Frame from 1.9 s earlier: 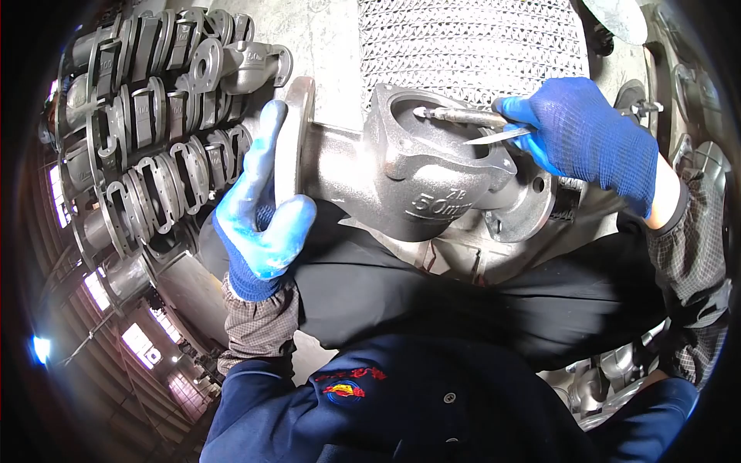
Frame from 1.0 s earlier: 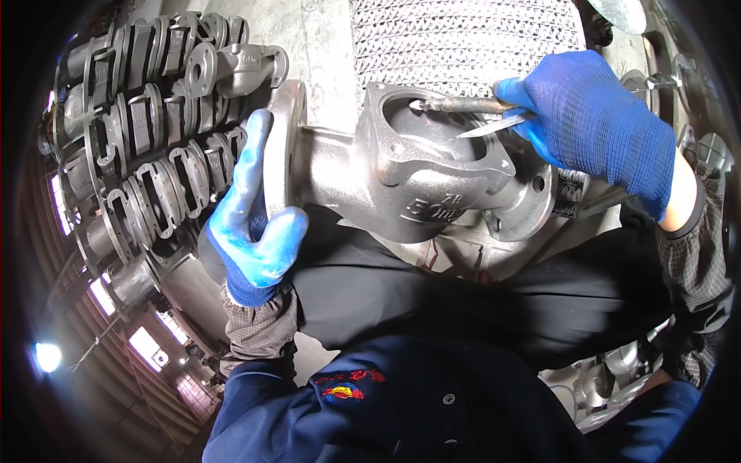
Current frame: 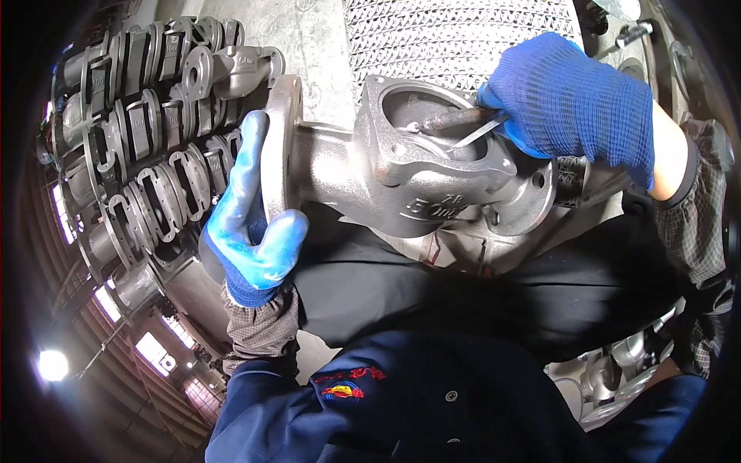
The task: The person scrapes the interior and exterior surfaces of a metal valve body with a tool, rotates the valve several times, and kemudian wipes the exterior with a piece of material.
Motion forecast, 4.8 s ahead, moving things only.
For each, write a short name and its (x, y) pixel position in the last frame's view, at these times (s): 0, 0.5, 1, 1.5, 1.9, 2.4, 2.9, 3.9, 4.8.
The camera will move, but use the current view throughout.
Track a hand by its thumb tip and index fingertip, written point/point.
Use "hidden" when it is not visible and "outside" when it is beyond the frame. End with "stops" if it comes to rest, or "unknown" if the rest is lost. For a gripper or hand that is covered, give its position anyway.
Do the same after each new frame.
gray cast metal valve body: (411, 164) (399, 167) (406, 165) (409, 166) (423, 182) (446, 243) (419, 224) (406, 141) (348, 199)
pencil grinder with black hose: (461, 118) (447, 117) (456, 118) (458, 117) (497, 100) (315, 247) (311, 181) outside outside
flat metal scraper blade: (521, 110) (509, 113) (516, 110) (520, 119) (569, 132) (397, 330) (390, 256) hidden (583, 123)
left hand: (282, 214)/(254, 127) (279, 217)/(245, 134) (280, 215)/(253, 129) (281, 213)/(257, 128) (311, 207)/(272, 113) (241, 279)/(317, 135) (278, 265)/(269, 154) (310, 173)/(316, 149) (364, 222)/(247, 169)
right hand: (515, 114)/(510, 105) (494, 119)/(493, 105) (514, 118)/(507, 109) (508, 122)/(510, 112) (546, 134)/(543, 119) (350, 338)/(341, 346) (358, 252)/(379, 242) (558, 80)/(551, 85) (551, 48)/(531, 71)

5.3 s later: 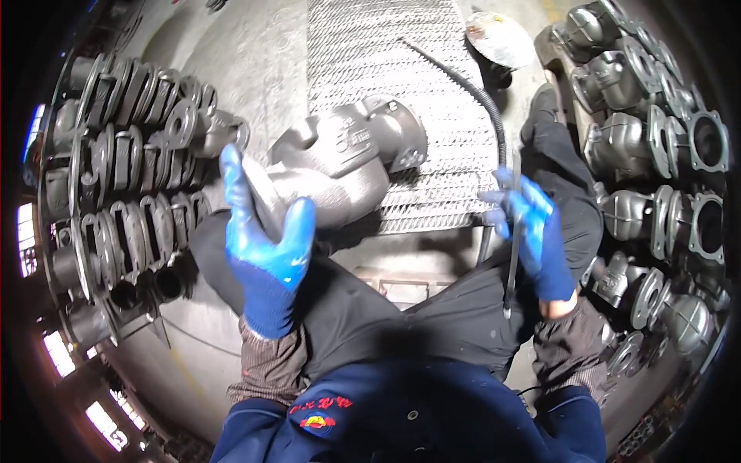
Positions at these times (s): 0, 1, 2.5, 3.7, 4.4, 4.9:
gray cast metal valve body: (333, 164) (337, 142) (332, 147) (327, 154) stops
flat metal scraper blade: (514, 231) (527, 91) (501, 100) (394, 177) (394, 171) (394, 170)
left hand: (289, 201)/(236, 151) (295, 213)/(229, 141) (302, 194)/(234, 132) (287, 192)/(225, 149) stops
right hand: (514, 193)/(501, 175) (518, 78)/(510, 67) (499, 93)/(488, 69) (399, 178)/(387, 150) (405, 186)/(392, 152) (401, 181)/(388, 149)

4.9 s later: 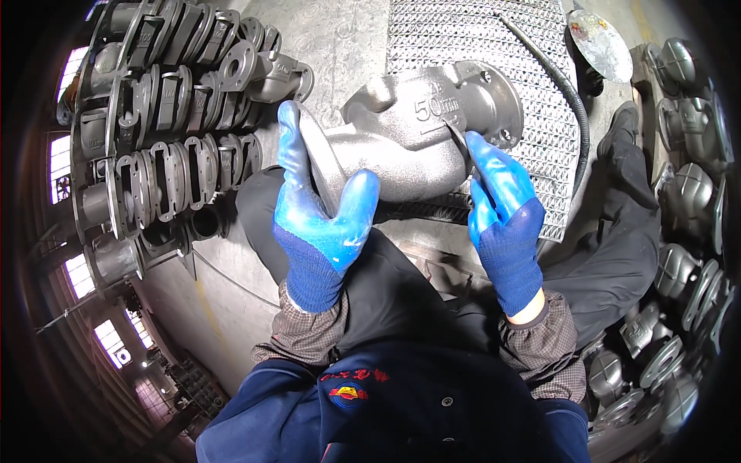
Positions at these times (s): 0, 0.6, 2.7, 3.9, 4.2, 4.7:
flat metal scraper blade: (476, 166) (477, 172) (513, 151) (495, 166) (488, 169) (496, 167)
right hand: (480, 178)/(475, 141) (494, 187)/(479, 144) (505, 144)/(491, 127) (499, 161)/(487, 132) (493, 169)/(481, 139) (499, 170)/(489, 135)

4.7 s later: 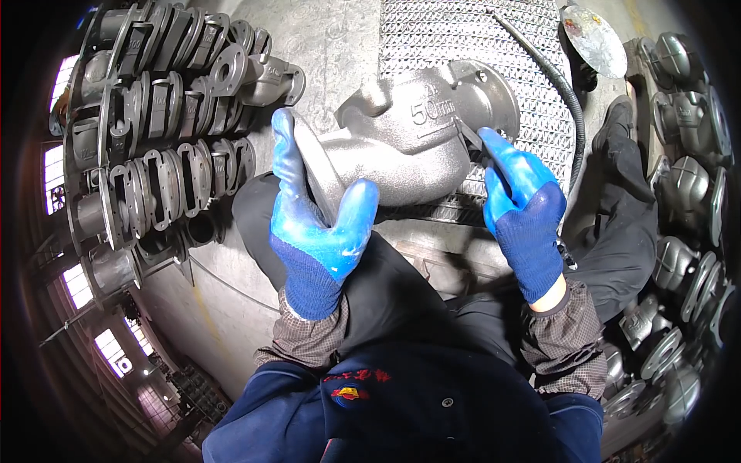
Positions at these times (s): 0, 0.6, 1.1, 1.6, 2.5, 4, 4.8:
gray cast metal valve body: (402, 138) (398, 137) (384, 132) (364, 153) (380, 139) (378, 174) (426, 145)
flat metal scraper blade: (496, 168) (543, 156) (507, 180) (493, 172) (467, 215) (508, 238) hidden
left hand: (363, 181)/(281, 118) (326, 167)/(276, 102) (299, 154)/(275, 105) (288, 180)/(289, 160) (309, 185)/(285, 110) (291, 162)/(282, 111) (359, 80)/(372, 53)
right hand: (498, 171)/(488, 136) (541, 140)/(541, 116) (514, 118)/(495, 125) (488, 118)/(475, 120) (479, 146)/(467, 159) (507, 150)/(476, 131) (506, 126)/(512, 86)

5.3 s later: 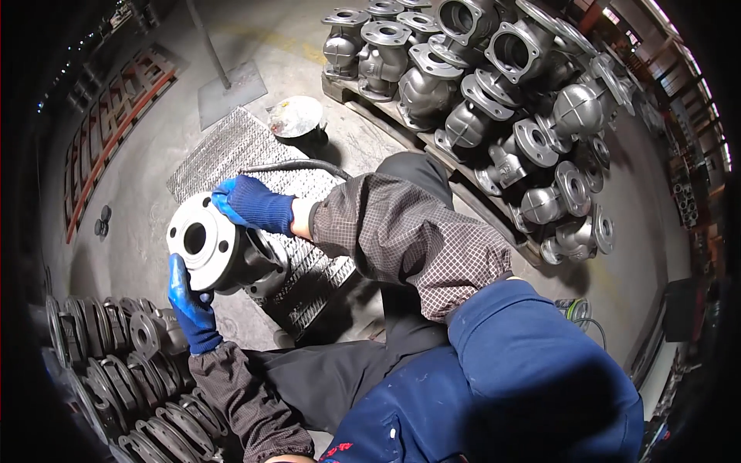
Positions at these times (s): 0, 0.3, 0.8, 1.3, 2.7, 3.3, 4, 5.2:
gray cast metal valve body: (234, 252) (229, 237) outside outside hidden hidden hidden hidden
gray cast metal valve body: (164, 332) (164, 332) hidden hidden (173, 331) (222, 344) (222, 276) (164, 374)
flat metal scraper blade: hidden (274, 232) outside (413, 62) (333, 150) (321, 153) (326, 132) (321, 172)
left hand: (190, 276)/(176, 252) (189, 253)/(181, 238) outside outside (169, 327)/(144, 329) (204, 340)/(184, 332) (211, 268)/(185, 226) (250, 440)/(227, 411)
right hand: (214, 203)/(219, 204) (225, 188)/(229, 200) outside (394, 50)/(382, 49) (306, 147)/(306, 153) (302, 149)/(294, 158) (304, 133)/(292, 141) (286, 152)/(280, 163)

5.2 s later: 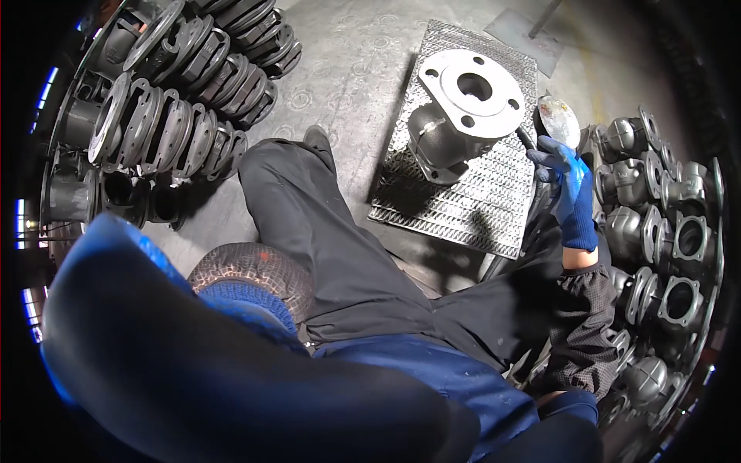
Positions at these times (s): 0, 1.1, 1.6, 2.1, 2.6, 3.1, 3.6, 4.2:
gray cast metal valve body: (454, 125) (528, 130) (512, 160) (443, 139) (410, 117) (404, 107) (399, 129) (424, 129)
flat metal scraper blade: (556, 185) (572, 165) (562, 193) (509, 141) (503, 198) (475, 168) (467, 195) (477, 196)
left hand: (401, 302)/(491, 271) (515, 112)/(508, 112) (498, 141)/(498, 129) (433, 166)/(432, 101) (352, 124)/(346, 72) (347, 125)/(331, 76) (345, 112)/(329, 78) (376, 110)/(348, 69)
right hand: (562, 147)/(544, 141) (558, 150)/(544, 140) (538, 180)/(531, 163) (475, 137)/(470, 121) (505, 139)/(489, 146) (483, 123)/(464, 124) (472, 136)/(449, 139) (476, 154)/(466, 151)

